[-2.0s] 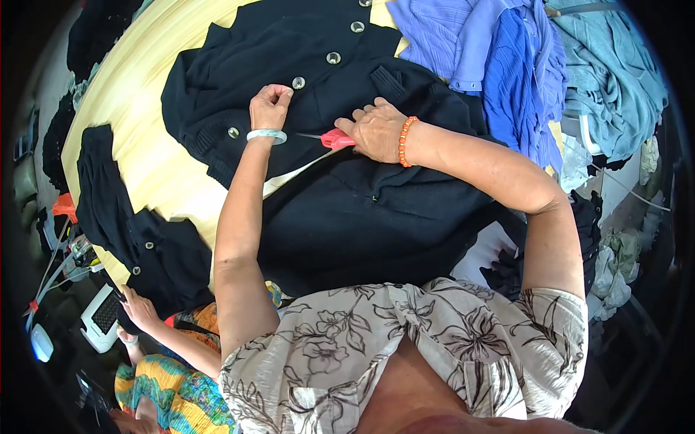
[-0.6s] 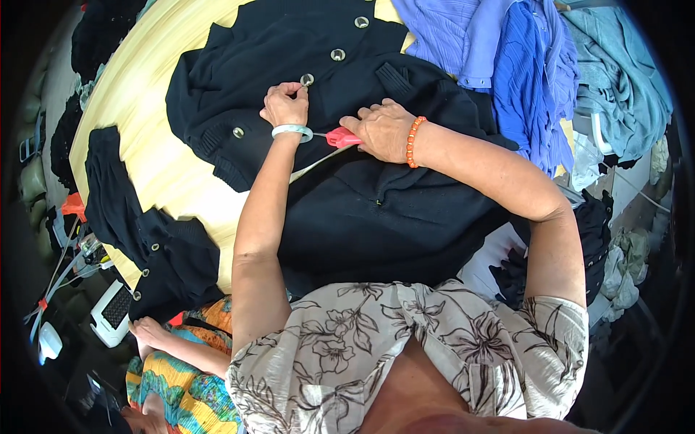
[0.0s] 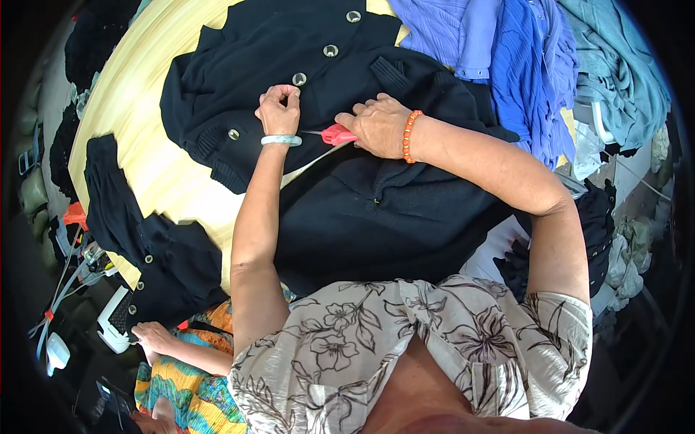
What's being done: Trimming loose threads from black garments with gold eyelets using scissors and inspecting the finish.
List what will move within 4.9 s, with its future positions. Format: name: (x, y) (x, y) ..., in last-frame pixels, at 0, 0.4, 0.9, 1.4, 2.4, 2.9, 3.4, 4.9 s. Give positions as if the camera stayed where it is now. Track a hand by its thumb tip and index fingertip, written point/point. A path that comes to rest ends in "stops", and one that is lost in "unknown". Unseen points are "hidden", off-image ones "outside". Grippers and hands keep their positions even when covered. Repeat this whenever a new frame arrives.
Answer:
red air blow gun: (338, 135) (335, 136) (337, 134) (338, 134) (340, 134) (358, 126) stops
black buttoned cardigan: (282, 65) (282, 65) (282, 65) (282, 65) (282, 65) (282, 65) (282, 65) (253, 86)
left hand: (295, 91)/(293, 92) (284, 104)/(283, 104) (280, 112)/(275, 110) (286, 99)/(285, 92) (288, 112)/(285, 103) (321, 131)/(316, 113) (320, 126)/(309, 107) (306, 87)/(296, 76)
right hand: (360, 142)/(347, 119) (358, 142)/(345, 120) (358, 141)/(345, 119) (359, 141)/(346, 119) (361, 142)/(348, 118) (323, 94)/(316, 86) (303, 94)/(298, 87) (304, 75)/(306, 70)

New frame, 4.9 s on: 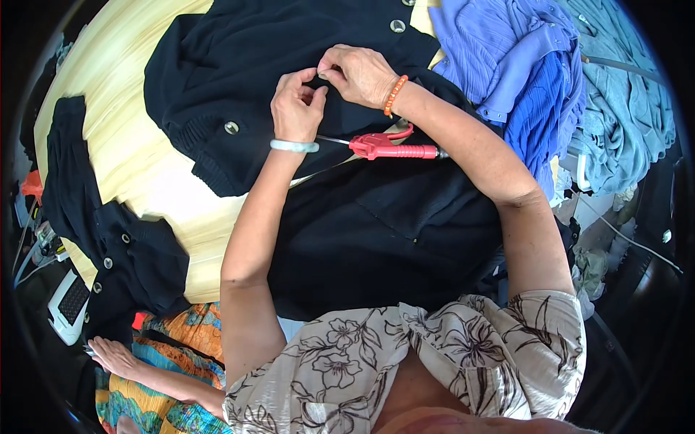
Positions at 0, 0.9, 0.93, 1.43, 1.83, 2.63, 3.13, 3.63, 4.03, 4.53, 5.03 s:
small thread snips: hidden hidden hidden hidden (489, 186) (498, 133) (327, 91) (327, 90) (322, 80) (326, 75) (336, 69)
black buttoned cardigan: (266, 71) (275, 38) (277, 37) (286, 33) (288, 38) (292, 49) (290, 50) (287, 52) (289, 49) (290, 46) (283, 50)
left hand: (324, 86)/(316, 71) (287, 77)/(284, 75) (288, 76)/(285, 76) (275, 62)/(275, 66) (276, 67)/(279, 63) (299, 70)/(295, 70) (307, 73)/(302, 72) (303, 74)/(301, 76) (304, 74)/(303, 75) (314, 76)/(313, 77) (315, 84)/(314, 85)
right hand: (327, 72)/(329, 68) (308, 84)/(310, 73) (316, 83)/(317, 73) (529, 167)/(523, 166) (481, 187)/(490, 177) (487, 143)/(482, 135) (322, 98)/(326, 112) (332, 103)/(344, 96) (335, 95)/(339, 89) (337, 85)/(344, 80) (350, 79)/(355, 73)

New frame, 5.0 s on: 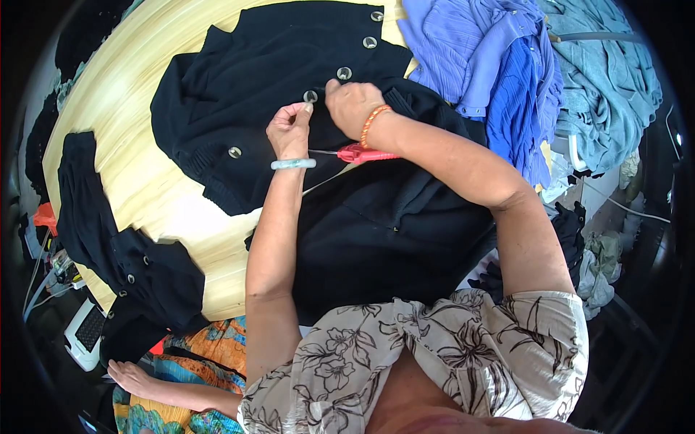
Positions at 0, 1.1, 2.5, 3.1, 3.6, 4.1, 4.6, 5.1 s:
red air blow gun: (361, 154) (361, 154) (373, 142) (490, 116) (503, 141) (439, 98) (374, 111) (395, 117)
small thread snips: (323, 91) (474, 175) hidden (498, 209) hidden hidden hidden hidden
black buttoned cardigan: (276, 78) (280, 81) (273, 87) (272, 118) (293, 107) (306, 135) (293, 140) (294, 128)
black buttoned cardigan: (85, 195) (85, 195) (85, 195) (85, 195) (85, 195) (85, 195) (85, 195) (92, 208)
left hand: (307, 106)/(307, 107) (257, 205)/(249, 192) (228, 124)/(201, 130) (223, 219)/(207, 204) (277, 82)/(237, 73) (366, 134)/(355, 98) (355, 140)/(344, 107) (118, 197)/(99, 212)
right hand: (338, 98)/(342, 92) (477, 176)/(473, 170) (413, 151)/(415, 137) (494, 144)/(494, 136) (502, 164)/(504, 158) (444, 127)/(455, 118) (398, 129)/(395, 114) (420, 129)/(418, 116)

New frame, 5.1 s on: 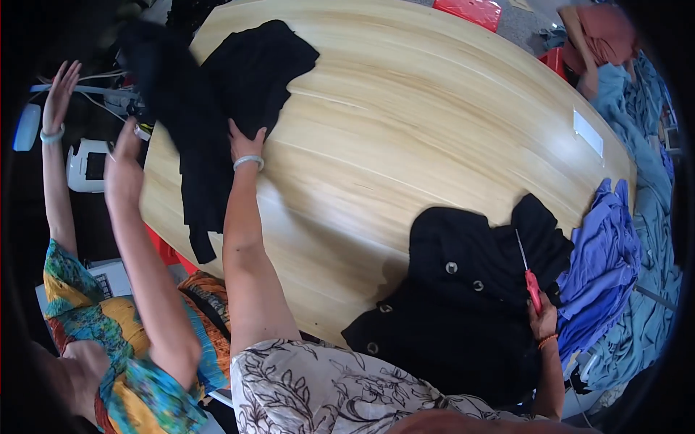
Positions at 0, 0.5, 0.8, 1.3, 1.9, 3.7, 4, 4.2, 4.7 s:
red air blow gun: (532, 289) (529, 288) (531, 290) (532, 282) (537, 287) (461, 231) (460, 240) (514, 225) (590, 176)
black buttoned cardigan: (233, 103) (233, 104) (246, 95) (341, 107) (411, 117) (497, 191) (492, 198) (487, 209) (476, 200)
left hand: (270, 126)/(237, 115) (227, 113)/(192, 110) (245, 115)/(211, 119) (385, 109)/(344, 98) (415, 118)/(400, 67) (460, 293)/(466, 282) (385, 296)/(381, 289) (355, 303)/(351, 291) (349, 203)/(349, 203)
right hand: (532, 303)/(536, 293) (528, 304)/(534, 293) (526, 303)/(532, 295) (528, 294)/(534, 286) (532, 301)/(538, 293) (494, 275)/(501, 264) (478, 290)/(492, 263) (522, 268)/(533, 244) (585, 206)/(591, 195)

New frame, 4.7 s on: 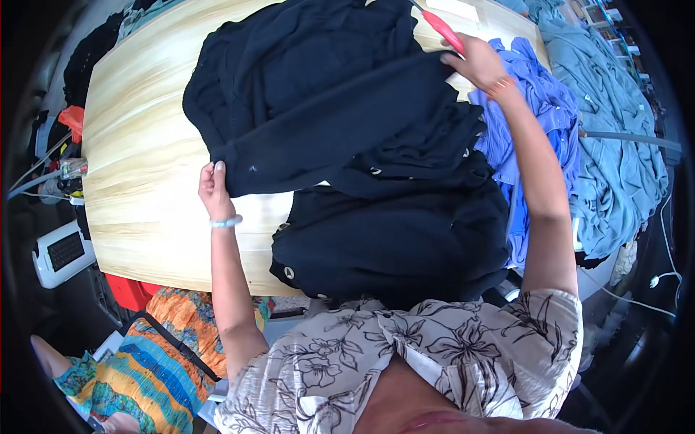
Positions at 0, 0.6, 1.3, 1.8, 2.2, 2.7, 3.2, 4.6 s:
red air blow gun: (442, 30) (455, 84) (354, 130) (406, 117) (352, 160) (381, 72) (413, 48) (489, 137)
black buttoned cardigan: (315, 103) (296, 91) (299, 90) (297, 88) (302, 92) (291, 98) (321, 109) (317, 93)
left hand: (221, 164)/(222, 164) (399, 94)/(397, 66) (398, 102)/(396, 72) (369, 101)/(367, 76) (266, 134)/(255, 126) (287, 185)/(280, 166) (272, 133)/(256, 106) (254, 82)/(239, 87)
right hand: (449, 58)/(453, 46) (455, 97)/(464, 88) (369, 144)/(370, 124) (411, 130)/(413, 111) (367, 172)/(369, 154) (384, 97)/(393, 86) (433, 80)/(431, 50) (488, 152)/(492, 158)

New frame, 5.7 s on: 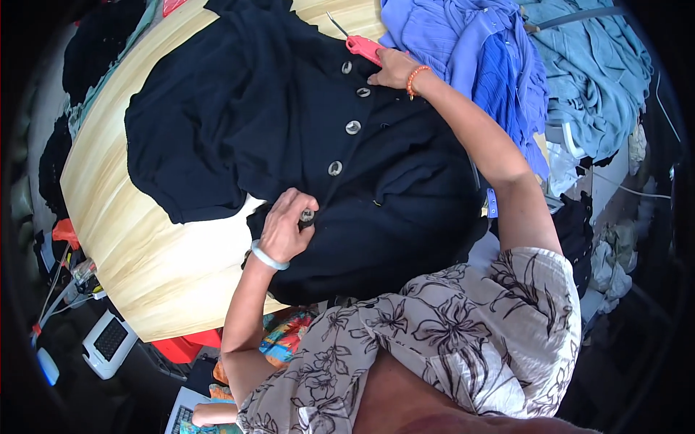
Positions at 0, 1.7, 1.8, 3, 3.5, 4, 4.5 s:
red air blow gun: (366, 49) (432, 153) (432, 154) (426, 149) (433, 139) (440, 126) (441, 113)
black buttoned cardigan: (261, 114) (256, 133) (256, 132) (266, 114) (254, 110) (244, 101) (243, 101)
left hand: (306, 222)/(311, 208) (336, 164)/(330, 149) (336, 166)/(333, 152) (345, 137)/(340, 116) (347, 103)/(344, 95) (355, 89)/(350, 82) (367, 66)/(361, 59)
right hand: (367, 77)/(381, 61) (446, 163)/(446, 147) (447, 166)/(446, 149) (441, 155)/(436, 142) (447, 146)/(445, 135) (452, 137)/(452, 125) (453, 124)/(454, 116)

